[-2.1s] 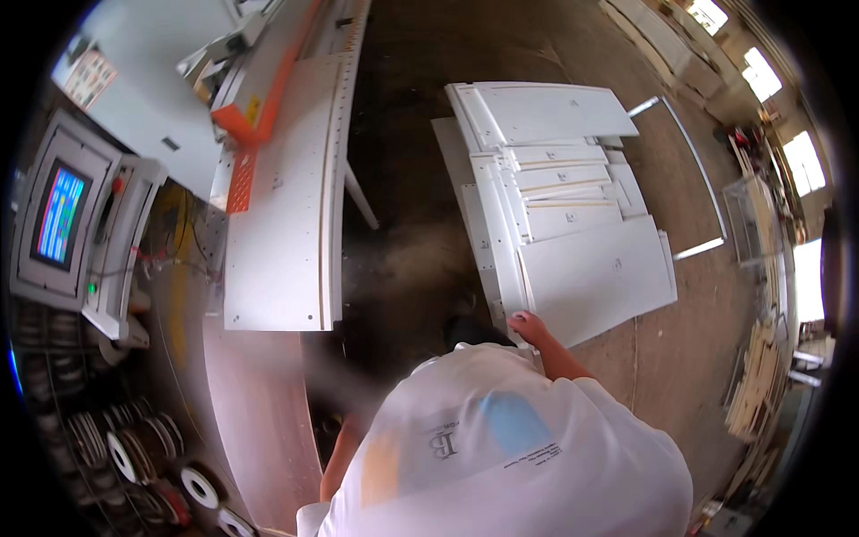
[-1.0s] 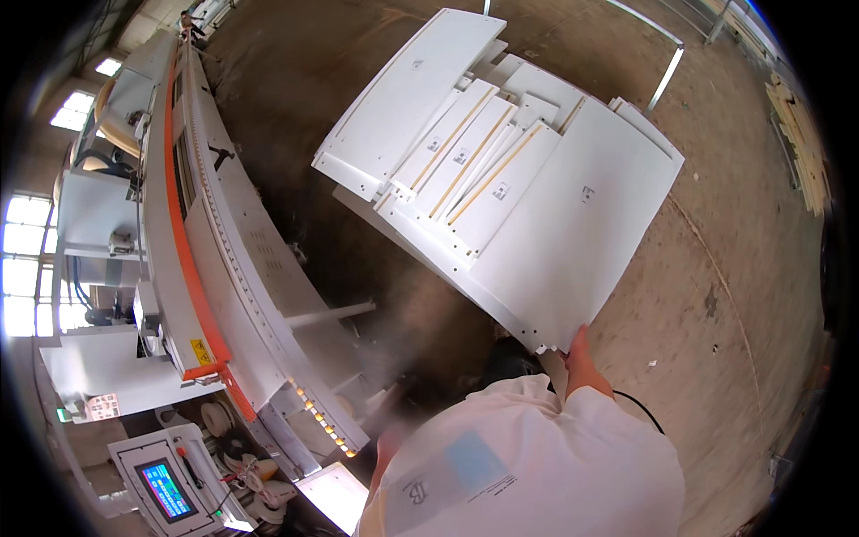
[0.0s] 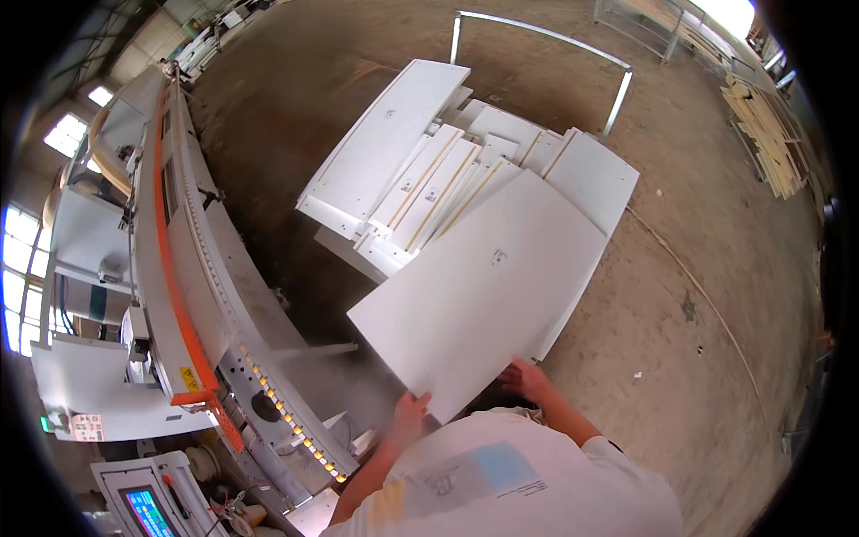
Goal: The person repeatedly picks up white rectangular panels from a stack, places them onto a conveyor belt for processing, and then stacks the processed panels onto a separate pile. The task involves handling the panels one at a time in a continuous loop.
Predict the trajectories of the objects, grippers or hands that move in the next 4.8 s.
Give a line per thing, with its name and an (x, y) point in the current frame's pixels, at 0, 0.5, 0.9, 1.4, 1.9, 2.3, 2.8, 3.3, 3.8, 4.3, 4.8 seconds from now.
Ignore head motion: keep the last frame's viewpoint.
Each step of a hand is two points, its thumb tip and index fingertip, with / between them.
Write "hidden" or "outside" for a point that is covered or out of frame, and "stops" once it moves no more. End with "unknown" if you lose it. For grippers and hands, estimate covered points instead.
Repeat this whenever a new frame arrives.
wide white panel: (481, 285) (428, 336) (390, 364) (328, 463) (309, 495) (308, 487) (292, 482) (280, 466) (256, 438) (180, 273) (180, 273)
large white grooved panel: (591, 181) (591, 181) (591, 181) (591, 181) (591, 181) (591, 181) (591, 181) (591, 181) (591, 181) (513, 267) (520, 248)
left hand: (427, 397)/(426, 394) (367, 424)/(382, 430) (374, 468)/(391, 463) (422, 530)/(425, 518) (423, 536)/(423, 524) (433, 529)/(439, 516) (418, 517)/(428, 504) (392, 501)/(404, 490) (353, 467)/(366, 458) (371, 438)/(383, 435) (414, 464)/(418, 462)
right hand: (516, 357)/(502, 366) (535, 327)/(523, 337) (499, 309)/(489, 320) (373, 374)/(384, 382) (321, 428)/(332, 400) (341, 427)/(338, 402) (327, 428)/(327, 411) (340, 398)/(338, 386) (504, 345)/(508, 342) (536, 342)/(541, 349) (547, 338)/(539, 344)

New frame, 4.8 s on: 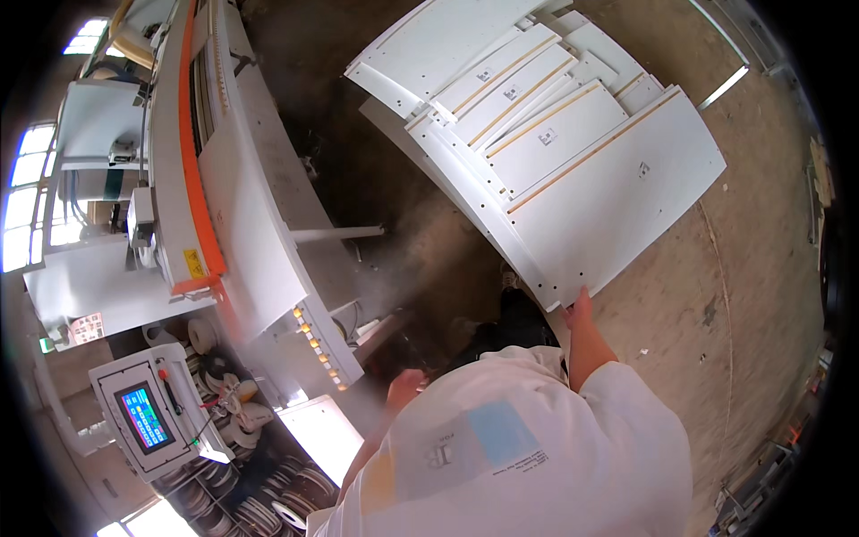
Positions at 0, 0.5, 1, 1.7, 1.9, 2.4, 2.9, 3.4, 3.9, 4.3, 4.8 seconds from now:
large white grooved panel: (617, 199) (633, 233) (560, 286) (452, 332) (392, 363) (320, 399) (306, 431) (294, 426) (298, 401) (296, 363) (280, 325)
left hand: (417, 378)/(421, 375) (418, 341)/(422, 343) (462, 316)/(463, 318) (376, 356)/(390, 365) (370, 374)/(386, 379) (406, 450)/(411, 438) (415, 483)/(413, 468) (428, 472)/(444, 465) (424, 461)/(440, 454) (393, 435)/(410, 426) (364, 398)/(383, 392)
right hand: (584, 285)/(573, 287) (582, 297)/(570, 302) (514, 330)/(504, 336) (589, 291)/(575, 291) (583, 272)/(567, 270) (434, 260)/(438, 272) (342, 343)/(356, 329) (343, 363)/(346, 342) (336, 343)/(338, 324) (312, 308)/(318, 293) (522, 316)/(527, 305)

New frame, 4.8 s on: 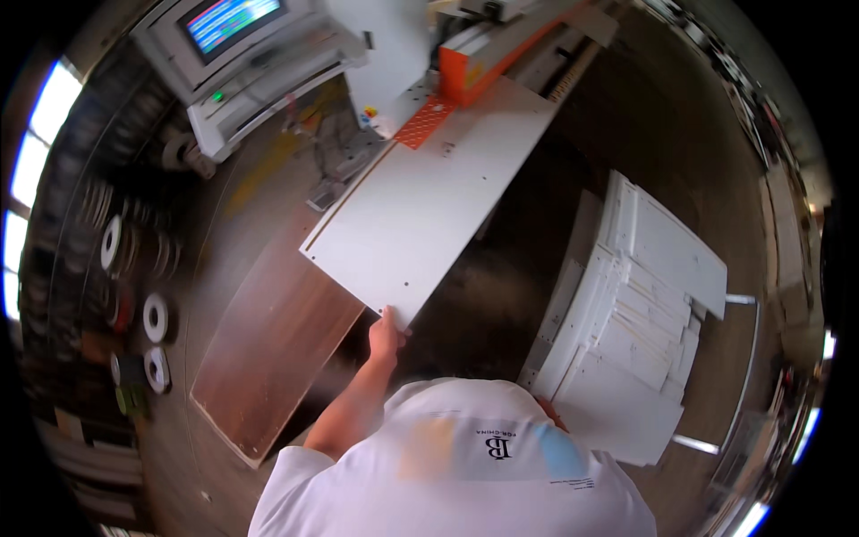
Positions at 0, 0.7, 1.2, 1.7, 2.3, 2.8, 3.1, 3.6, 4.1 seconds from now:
large white grooved panel: (432, 191) (471, 153) (471, 153) (471, 153) (471, 153) hidden hidden hidden hidden
white panel with drilled holes: (617, 413) (671, 407) (654, 404) (658, 423) (649, 418) (592, 382) (584, 375) (574, 328) (443, 290)
left hand: (382, 311)/(399, 326) (446, 354)/(441, 354) (386, 338)/(377, 340) (450, 331)/(446, 326) (551, 371)/(552, 365) (494, 316)/(493, 312) (480, 307)/(479, 304) (393, 334)/(401, 339) (332, 401)/(342, 391)
right hand: (520, 397)/(523, 395) (529, 413)/(524, 416) (537, 422)/(527, 421) (543, 422)/(528, 421) (541, 398)/(523, 392) (547, 413)/(535, 407) (547, 420)/(536, 415) (580, 382)/(564, 385) (523, 289)/(508, 299)

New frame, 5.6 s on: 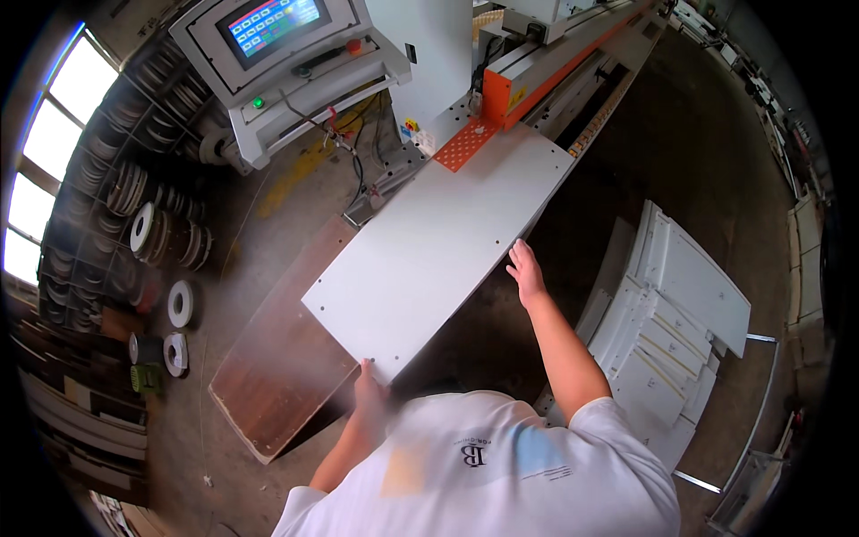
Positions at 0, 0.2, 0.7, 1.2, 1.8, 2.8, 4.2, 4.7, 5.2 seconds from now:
white panel with drilled holes: (436, 244) (447, 230) (469, 200) (508, 147) stops
small white grooved panel: (647, 389) (647, 389) (647, 389) (647, 389) (655, 386) (696, 328) (445, 201) (446, 191) (450, 187)
left hand: (365, 359)/(382, 371) (381, 342)/(396, 358) (418, 309)/(428, 328) (478, 347)/(474, 350) (480, 354)/(476, 352) (605, 357)/(633, 317) (418, 262)/(418, 242) (425, 250)/(425, 231) (417, 254)/(419, 234)
right hand: (522, 247)/(517, 243) (516, 304)/(516, 295) (529, 433)/(529, 433) (546, 402)/(544, 400) (623, 397)/(612, 398) (619, 349)/(615, 342) (501, 274)/(492, 271) (548, 401)/(554, 393) (541, 358)/(545, 355)

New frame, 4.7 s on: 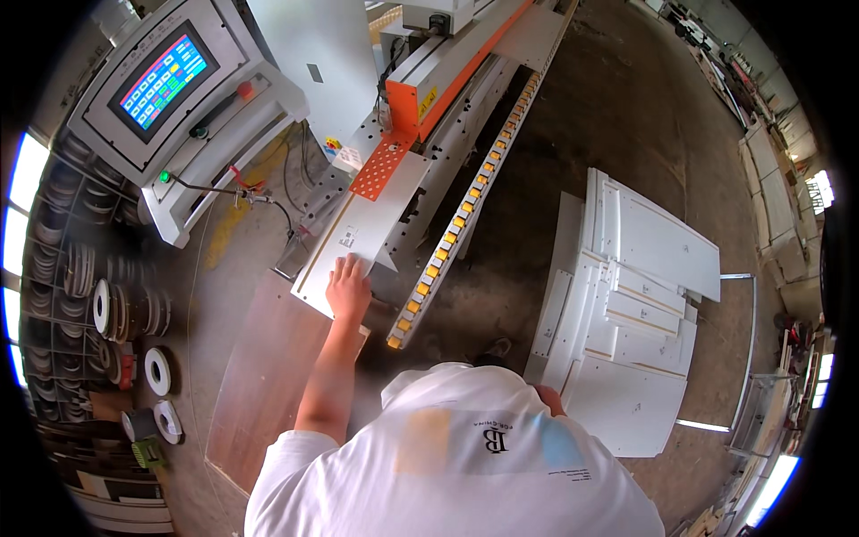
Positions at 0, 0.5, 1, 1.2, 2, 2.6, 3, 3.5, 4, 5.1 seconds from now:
small white grooved panel: (360, 235) (361, 233) (381, 207) (408, 188) (655, 133) (655, 133) (655, 133) hidden hidden hidden
narrow white grooved strip: (643, 313) (643, 313) (643, 313) (643, 313) (643, 313) (604, 340) (595, 336) (624, 309) (588, 311) (345, 236)
narrow white grooved strip: hidden hidden hidden hidden hidden hidden hidden hidden (627, 327) (552, 285)
left hand: (363, 281)/(358, 262) (356, 288)/(353, 267) (378, 249)/(376, 226) (389, 235)/(389, 212) (433, 269)/(431, 239) (442, 271)/(431, 240) (440, 264)/(435, 234) (595, 313)/(617, 282) (538, 332)/(556, 297) (336, 284)/(328, 268)
right hand: (527, 391)/(531, 382) (507, 356)/(511, 351) (525, 378)/(529, 377) (527, 377)/(528, 378) (591, 333)/(581, 337) (601, 329)/(591, 335) (599, 331)/(591, 331) (595, 312)/(599, 298) (558, 329)/(566, 310) (518, 304)/(522, 293)

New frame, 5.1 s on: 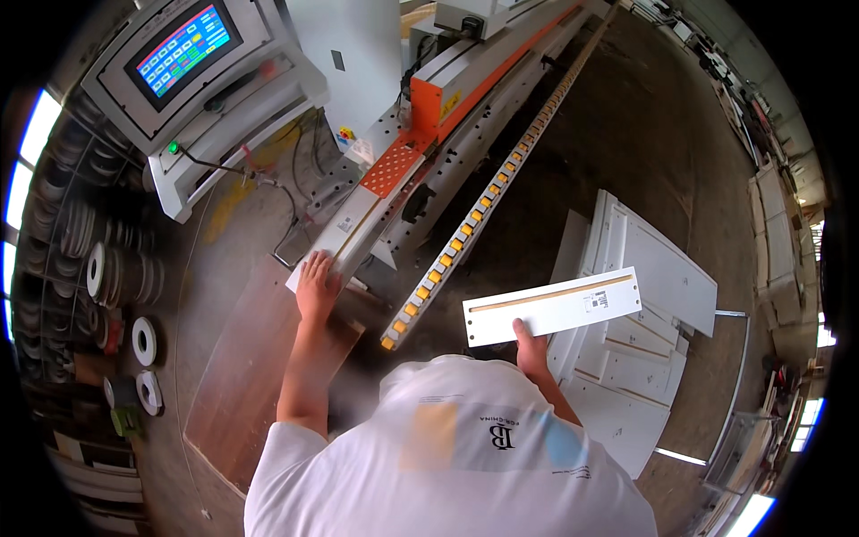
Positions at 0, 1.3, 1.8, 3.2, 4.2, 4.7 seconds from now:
narrow white grooved strip: (553, 306) (567, 306) (419, 243) (354, 222) (351, 224) (360, 218)
left hand: (337, 276)/(331, 260) (508, 341)/(520, 301) (390, 299)/(379, 273) (338, 268)/(327, 254) (336, 272)/(329, 258) (342, 262)/(336, 248)
right hand: (517, 321)/(522, 310) (509, 329)/(519, 309) (503, 344)/(508, 327) (511, 371)/(515, 366) stops

